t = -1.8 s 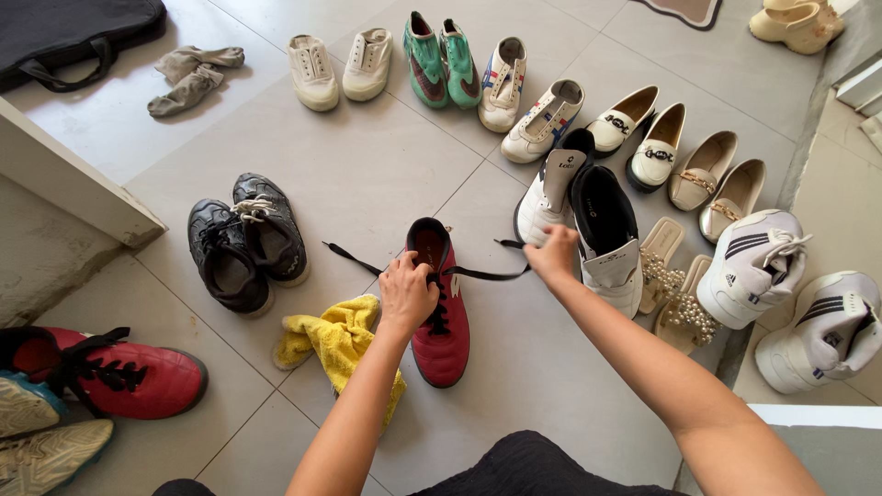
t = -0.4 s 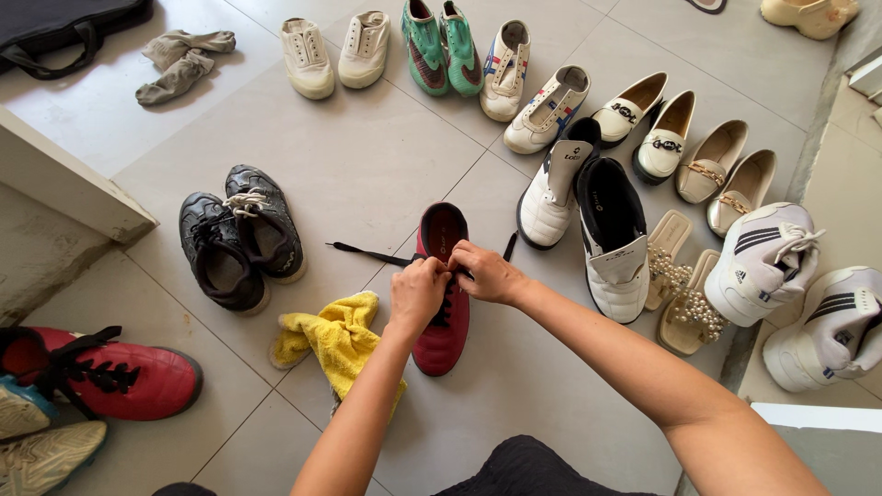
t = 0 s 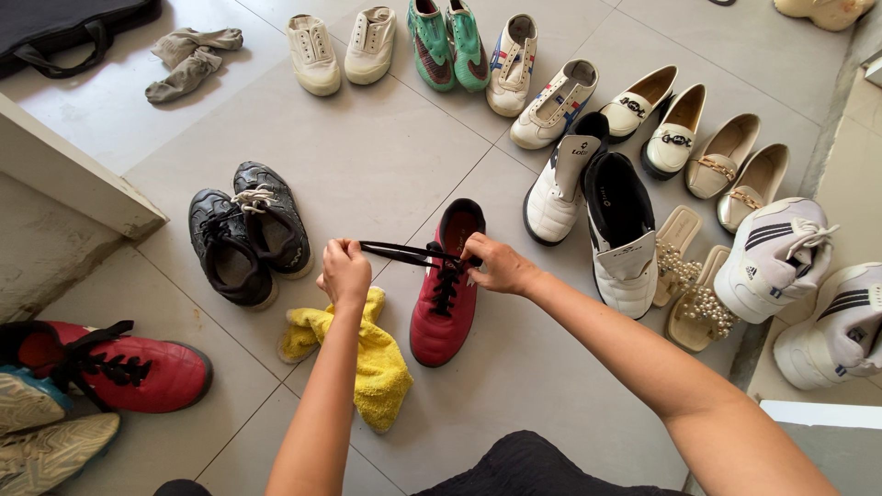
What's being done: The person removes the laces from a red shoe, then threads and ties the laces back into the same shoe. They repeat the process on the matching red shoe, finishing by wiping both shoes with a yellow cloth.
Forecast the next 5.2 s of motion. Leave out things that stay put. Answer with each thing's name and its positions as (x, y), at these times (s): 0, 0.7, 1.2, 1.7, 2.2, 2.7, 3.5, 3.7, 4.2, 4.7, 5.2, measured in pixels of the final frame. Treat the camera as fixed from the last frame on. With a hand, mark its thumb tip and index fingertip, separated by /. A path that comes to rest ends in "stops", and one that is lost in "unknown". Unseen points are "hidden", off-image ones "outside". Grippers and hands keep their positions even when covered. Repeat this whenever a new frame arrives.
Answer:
black shoelace: (420, 260) (432, 276) (400, 274) (431, 285) (443, 275) (445, 281) (444, 281) (452, 282) (448, 285) (443, 283) (449, 289)
left hand: (357, 243)/(358, 248) (418, 257)/(417, 258) (300, 246)/(303, 252) (431, 286)/(417, 247) (434, 277)/(419, 261) (441, 275)/(426, 256) (441, 277)/(427, 257) (441, 276)/(427, 256) (449, 285)/(442, 269) (426, 283)/(422, 279) (449, 272)/(443, 273)
right hand: (469, 270)/(466, 262) (455, 272)/(452, 265) (455, 275)/(453, 263) (436, 273)/(438, 264) (484, 262)/(486, 261) (452, 248)/(455, 249) (448, 254)/(452, 253) (513, 222)/(516, 223) (445, 259)/(465, 259) (467, 259)/(475, 261) (462, 263)/(465, 270)

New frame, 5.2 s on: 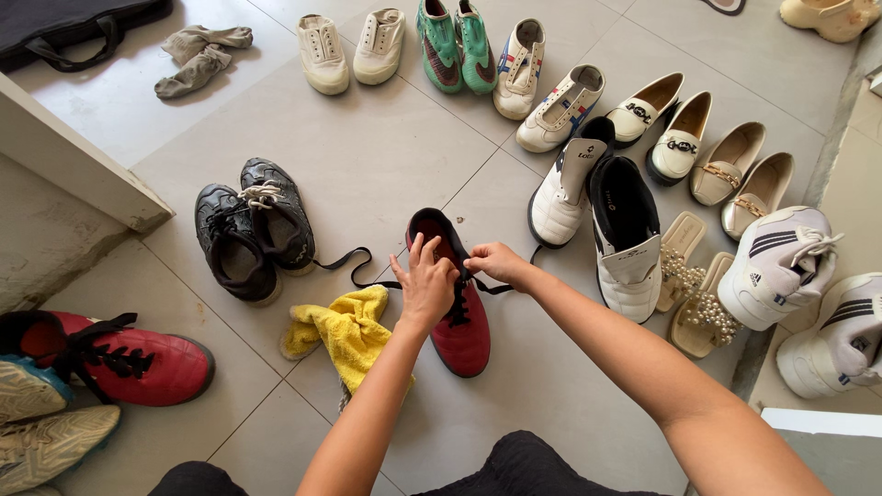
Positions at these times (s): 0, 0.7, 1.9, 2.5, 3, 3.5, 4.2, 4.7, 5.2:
red sneaker: (451, 293) (450, 284) (447, 281) (449, 279) stops
black shoelace: (453, 288) (449, 277) (434, 274) (451, 275) (447, 278) (451, 274) (459, 269) (461, 279) (456, 276)
left hand: (453, 271)/(447, 272) (461, 275)/(458, 265) (419, 275)/(403, 243) (445, 280)/(439, 258) (446, 279)/(437, 257) (446, 279)/(437, 258) (445, 279)/(436, 258) (447, 280)/(446, 262) (432, 273)/(433, 270)
right hand: (467, 263)/(469, 270) (472, 261)/(474, 268) (448, 271)/(448, 261) (486, 268)/(486, 266) (449, 267)/(451, 263) (503, 250)/(503, 237) (551, 216)/(556, 221) (491, 245)/(504, 239) (475, 252)/(479, 252)

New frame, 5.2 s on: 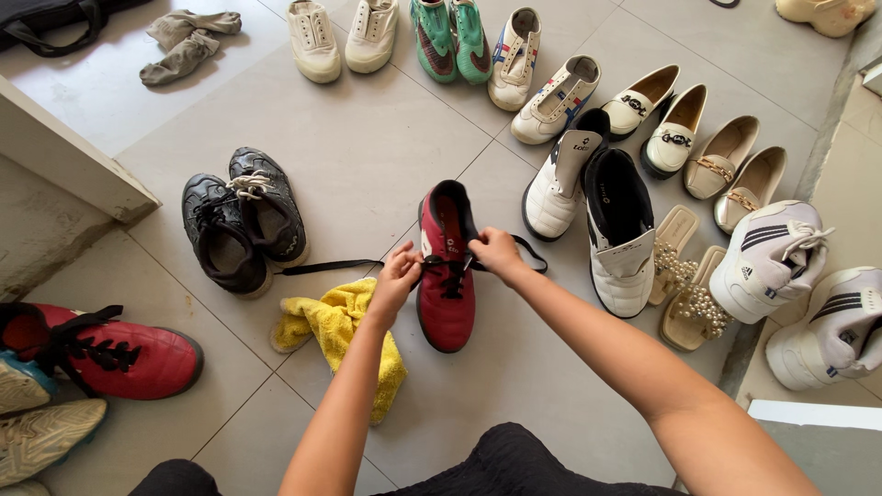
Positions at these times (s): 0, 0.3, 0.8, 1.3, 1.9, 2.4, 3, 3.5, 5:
black shoelace: (448, 269) (438, 270) (411, 267) (436, 270) (428, 270) (401, 280) (428, 277) (432, 276) (440, 273)
left hand: (424, 266)/(425, 263) (433, 265)/(424, 247) (356, 252)/(359, 258) (443, 265)/(436, 266) (435, 256)/(428, 243) (355, 239)/(357, 245) (424, 283)/(433, 256) (428, 282)/(435, 254) (444, 283)/(433, 249)
right hand: (468, 245)/(472, 244) (463, 247)/(463, 245) (461, 250)/(460, 250) (459, 249)/(461, 248) (459, 248)/(460, 249) (459, 250)/(459, 250) (442, 270)/(441, 267) (462, 247)/(462, 240) (450, 268)/(444, 251)

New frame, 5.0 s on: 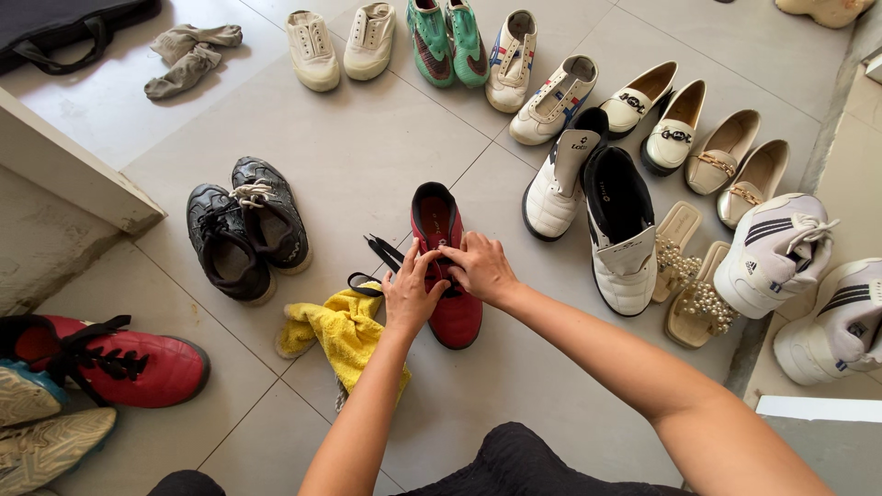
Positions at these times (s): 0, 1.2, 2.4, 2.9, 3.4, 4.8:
black shoelace: (442, 276) (453, 272) (452, 279) (432, 275) (434, 276) (403, 276)
left hand: (447, 285)/(435, 252) (441, 280)/(441, 250) (452, 279)/(443, 264) (395, 267)/(389, 266) (424, 255)/(422, 255) (350, 262)/(350, 268)
right hand: (453, 270)/(446, 253) (497, 236)/(500, 240) (466, 260)/(464, 258) stops

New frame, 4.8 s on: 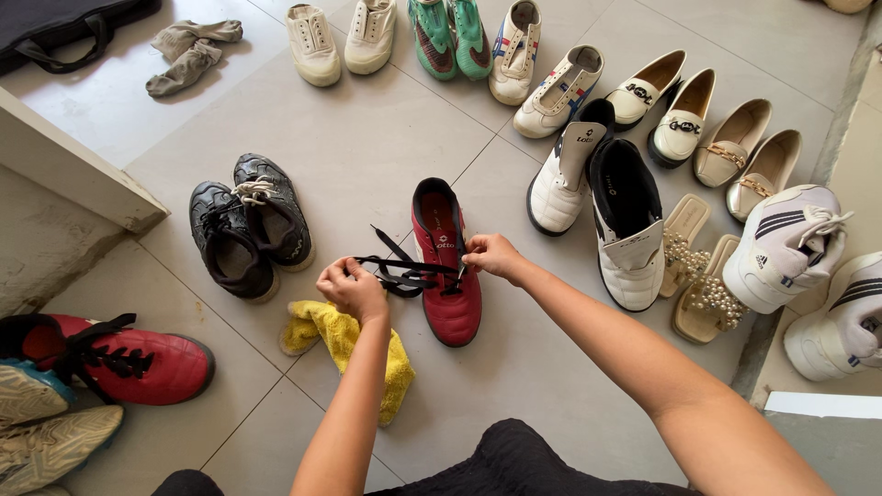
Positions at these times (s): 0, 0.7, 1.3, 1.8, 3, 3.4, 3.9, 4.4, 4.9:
black shoelace: (407, 273) (430, 272) (437, 275) (449, 272) (465, 264) (451, 271) (471, 260) (462, 264) (478, 258)
left hand: (353, 259)/(353, 265) (440, 269)/(437, 268) (442, 284)/(439, 245) (456, 290)/(444, 263) stops
right hand: (466, 259)/(464, 258) (465, 257)/(464, 255) (451, 282)/(451, 276) (497, 261)/(495, 263) (519, 231)/(518, 235) (461, 267)/(455, 259) (547, 222)/(546, 217) (483, 243)/(485, 244) (575, 196)/(577, 199)

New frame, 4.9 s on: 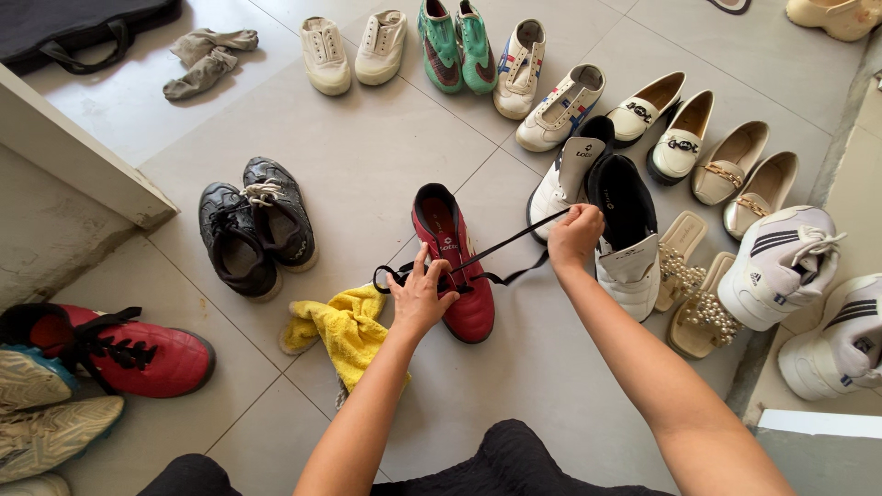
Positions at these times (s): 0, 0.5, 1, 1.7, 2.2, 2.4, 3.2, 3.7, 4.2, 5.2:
black shoelace: (478, 266) (461, 273) (465, 274) (468, 272) (463, 281) (463, 280) (458, 280) (460, 278) (433, 284) (444, 280)
left hand: (457, 297)/(446, 269) (456, 297)/(447, 267) (457, 297)/(447, 268) (457, 297)/(447, 270) (466, 297)/(459, 283) (461, 288)/(459, 286) (446, 280)/(444, 281) (473, 286)/(462, 272) (361, 272)/(369, 273) (422, 269)/(416, 258)
right hand: (575, 209)/(576, 211) (472, 270)/(468, 256) (474, 272)/(470, 262) (498, 245)/(498, 247) (464, 270)/(479, 262) (466, 270)/(479, 263) (479, 265)/(480, 268) stops

